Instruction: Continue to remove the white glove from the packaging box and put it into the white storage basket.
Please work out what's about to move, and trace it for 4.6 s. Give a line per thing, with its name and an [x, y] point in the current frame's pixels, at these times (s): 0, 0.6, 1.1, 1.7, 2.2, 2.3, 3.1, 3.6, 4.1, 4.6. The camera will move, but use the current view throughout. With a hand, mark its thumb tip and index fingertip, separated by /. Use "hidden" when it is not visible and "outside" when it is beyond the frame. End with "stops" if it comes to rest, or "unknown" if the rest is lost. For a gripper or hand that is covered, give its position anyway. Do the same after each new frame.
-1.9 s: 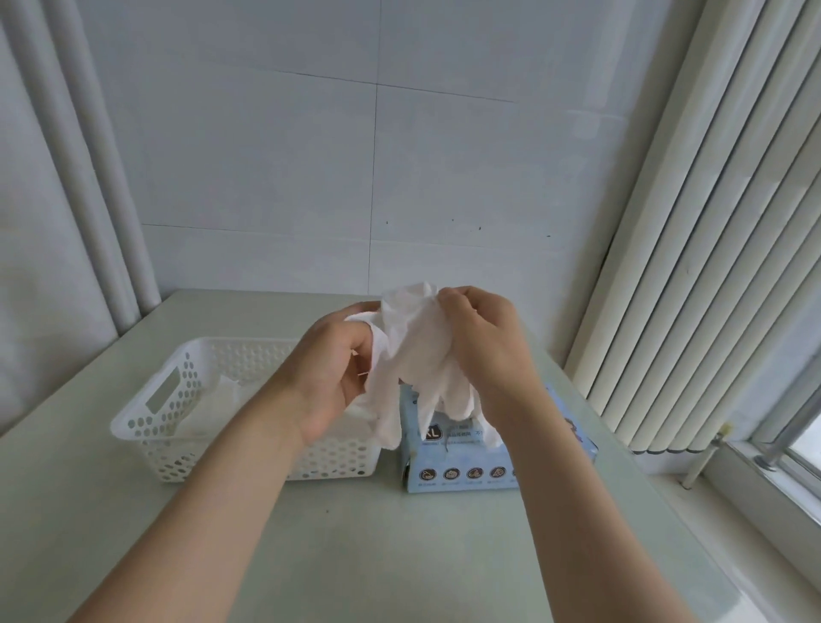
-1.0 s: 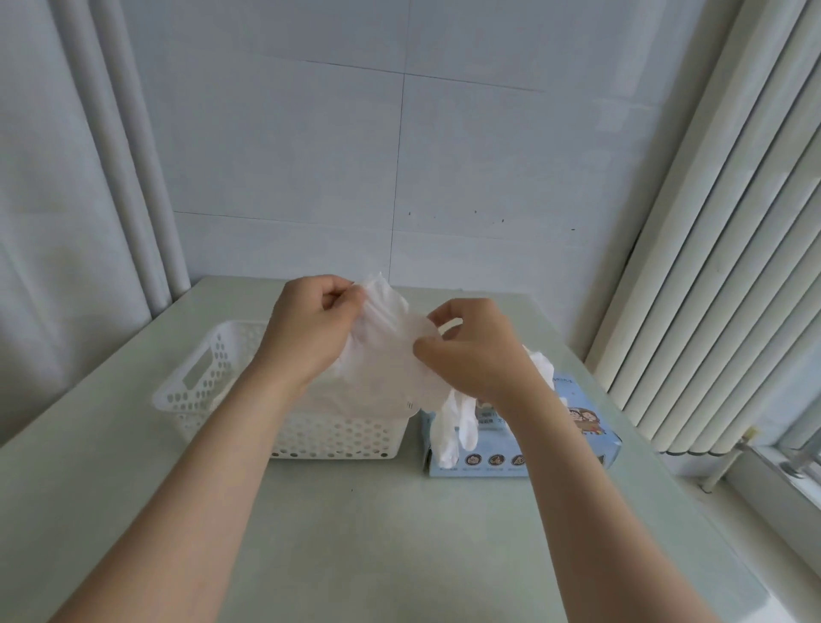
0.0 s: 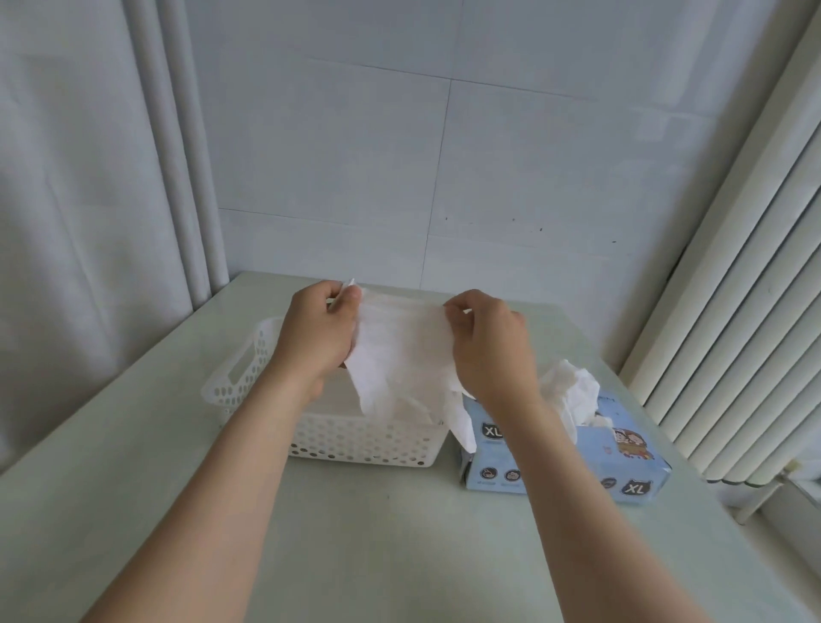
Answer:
white disposable glove: [404, 360] [356, 377] [360, 386] [346, 385] [346, 385] [346, 385] [346, 385] [346, 385] hidden hidden
white disposable glove: [568, 392] [568, 392] [568, 392] [568, 392] [587, 413] [598, 413] [656, 430] [566, 413] [490, 401] [406, 339]
left hand: [351, 286]/[353, 316] [288, 325]/[278, 313] [342, 363]/[348, 372] [499, 384]/[510, 363] [543, 433]/[515, 391] [552, 437]/[520, 383] [584, 442]/[581, 396] [493, 331]/[505, 343] [446, 318]/[446, 307] [348, 257]/[351, 284]
right hand: [458, 302]/[448, 310] [382, 330]/[384, 317] [372, 381]/[378, 370] [535, 378]/[551, 363] [606, 370]/[594, 371] [632, 365]/[614, 368] [689, 353]/[666, 363] [589, 342]/[565, 350] [529, 350]/[501, 376] [463, 299]/[463, 333]

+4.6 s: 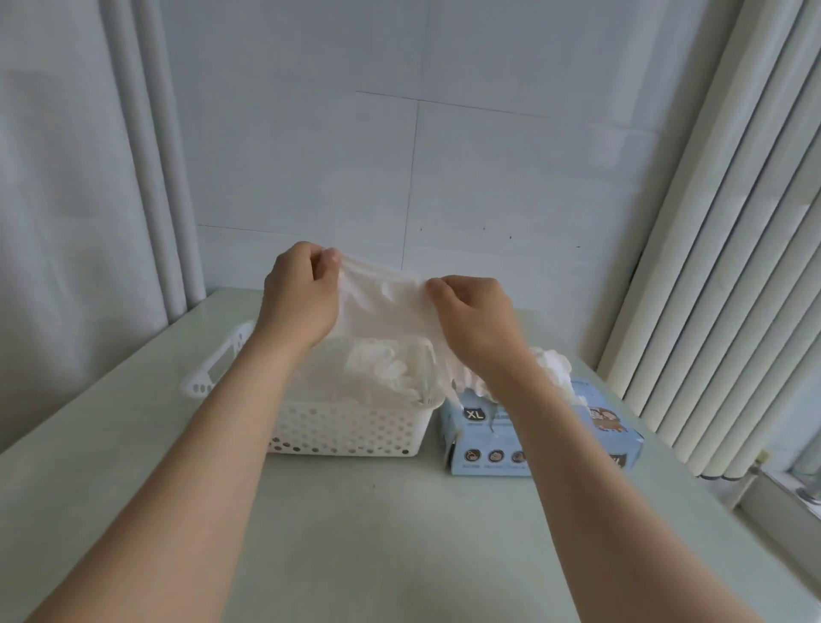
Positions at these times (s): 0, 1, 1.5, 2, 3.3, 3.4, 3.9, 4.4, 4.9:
white disposable glove: [385, 315] [337, 351] [314, 369] [349, 376] [342, 385] stops
white disposable glove: [552, 372] [552, 372] [552, 372] [552, 372] [487, 367] [492, 368] [519, 386] [539, 363] [581, 351]
left hand: [327, 249]/[330, 276] [284, 307]/[284, 319] [265, 331]/[254, 321] [342, 396]/[351, 363] [454, 404]/[455, 358] [457, 398]/[457, 355] [503, 394]/[497, 377] [493, 389]/[499, 378] [511, 408]/[530, 374]
right hand: [438, 284]/[441, 318] [365, 319]/[383, 288] [351, 393]/[350, 370] [402, 369]/[355, 359] [504, 373]/[509, 346] [523, 374]/[510, 366] [518, 377]/[524, 396] [596, 330]/[581, 329] [651, 330]/[638, 320]

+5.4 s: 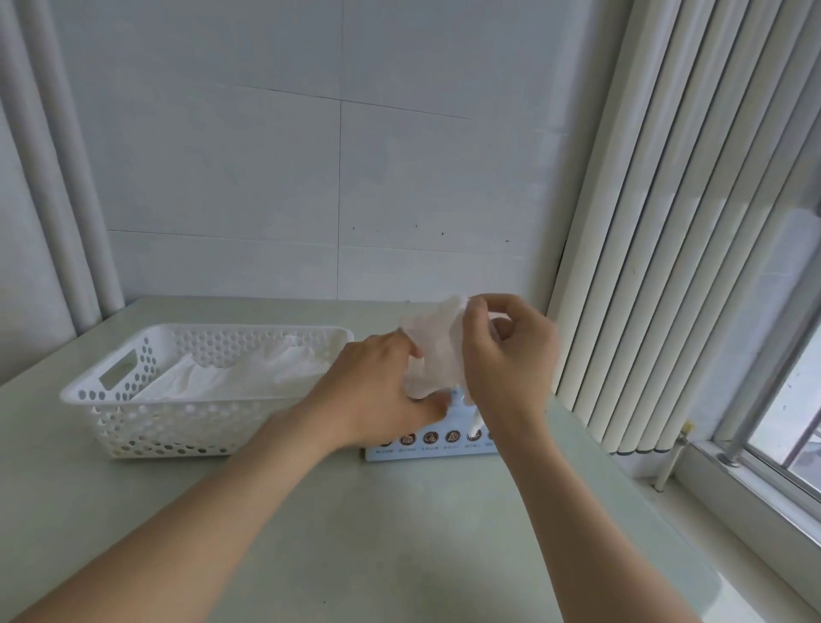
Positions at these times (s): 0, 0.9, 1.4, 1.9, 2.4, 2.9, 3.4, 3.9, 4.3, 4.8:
white disposable glove: [439, 347] [383, 409] [391, 391] [364, 384] [307, 345] [239, 335] [204, 358] [214, 367] [225, 362] [238, 375]
left hand: [452, 392]/[435, 345] [423, 329]/[410, 322] [379, 310]/[393, 306] [360, 286]/[363, 298] [307, 268]/[298, 279] [231, 265]/[230, 277] [187, 321]/[182, 325] [245, 391]/[254, 360] [248, 400]/[264, 354] [292, 321]/[322, 283]
right hand: [478, 300]/[465, 313] [395, 351]/[385, 354] [440, 359]/[421, 369] [415, 350]/[400, 362] [392, 308]/[383, 316] [315, 295]/[321, 295] [262, 336]/[274, 314] [274, 394]/[282, 370] [318, 367]/[289, 373] [387, 336]/[360, 307]

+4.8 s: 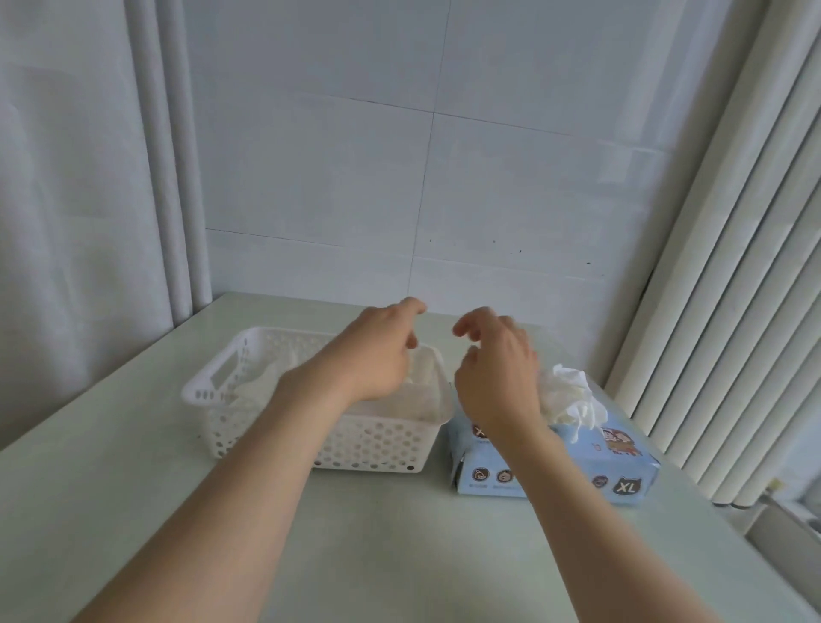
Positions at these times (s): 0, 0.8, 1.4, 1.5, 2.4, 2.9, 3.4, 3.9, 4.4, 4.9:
white disposable glove: [568, 396] [555, 403] [566, 405] [569, 405] [590, 379] [544, 406] [544, 396] [549, 419] [515, 406] [484, 383]
left hand: [394, 340]/[423, 302] [528, 433]/[539, 376] [530, 447]/[560, 395] [538, 453]/[573, 422] [587, 391]/[554, 353] [538, 355]/[524, 296] [512, 359]/[511, 311] [506, 362]/[516, 388] [468, 299]/[457, 334] [431, 274]/[430, 294]
right hand: [485, 363]/[459, 330] [589, 370]/[575, 369] [635, 366]/[622, 375] [626, 375]/[613, 383] [668, 342]/[655, 338] [546, 347]/[566, 414] [583, 348]/[564, 372] [571, 348]/[547, 378] [550, 368]/[531, 383] [549, 372]/[523, 362]

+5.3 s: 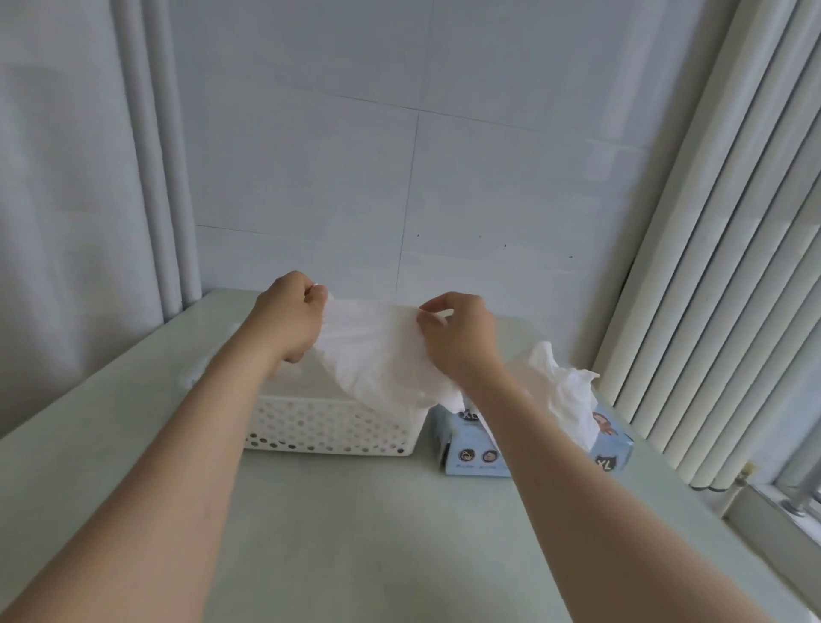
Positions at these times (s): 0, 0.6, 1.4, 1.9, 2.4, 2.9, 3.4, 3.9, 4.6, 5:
white disposable glove: [378, 353] [324, 377] [324, 377] [324, 377] [324, 377] [324, 377] [324, 377] [324, 377] [324, 377] hidden
white disposable glove: [561, 392] [561, 392] [561, 392] [571, 411] [631, 405] [704, 406] [614, 413] [580, 430] [549, 436] [516, 417]
left hand: [316, 283]/[315, 305] [262, 327]/[260, 306] [443, 342]/[463, 338] [489, 392]/[486, 382] [519, 384]/[504, 361] [543, 417]/[533, 394] [489, 316]/[502, 323] [496, 339]/[502, 329] [461, 301]/[480, 325] [450, 285]/[471, 311]
right hand: [430, 312]/[426, 311] [378, 335]/[360, 320] [514, 359]/[497, 341] [543, 364]/[534, 368] [593, 330]/[578, 333] [628, 317]/[612, 316] [534, 342]/[519, 346] [516, 374]/[496, 372] [494, 369]/[506, 392] [492, 373]/[492, 377]

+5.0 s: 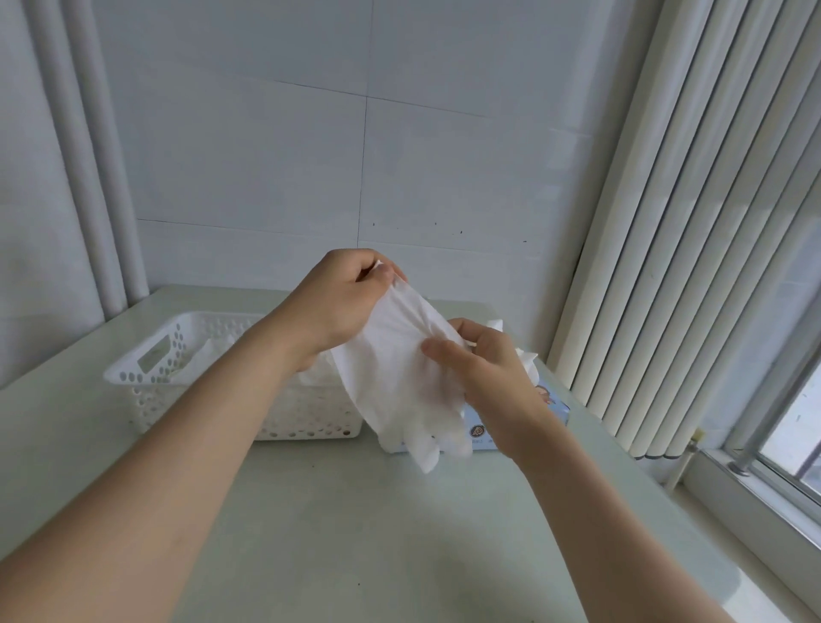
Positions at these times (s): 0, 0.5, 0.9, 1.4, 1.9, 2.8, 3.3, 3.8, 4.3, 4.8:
white disposable glove: [398, 370] [310, 342] [266, 352] [290, 361] [274, 360] stops
white disposable glove: [520, 357] [520, 357] [520, 357] [520, 357] [520, 357] [462, 349] [445, 348] [481, 349] [538, 318] [470, 383]
left hand: [383, 264]/[405, 289] [255, 272]/[254, 282] [198, 331]/[210, 301] [294, 364]/[300, 357] [359, 313]/[352, 328] [456, 376]/[440, 353] [441, 354]/[427, 337] [436, 377]/[442, 356] [474, 420]/[475, 376] [467, 340]/[481, 348]
right hand: [427, 348]/[427, 352] [339, 298]/[344, 300] [294, 320]/[306, 302] [310, 387]/[303, 370] [413, 333]/[400, 322] [493, 317]/[486, 325] [477, 331]/[464, 335] [535, 309]/[521, 310] [598, 294]/[579, 289] [501, 313]/[488, 322]

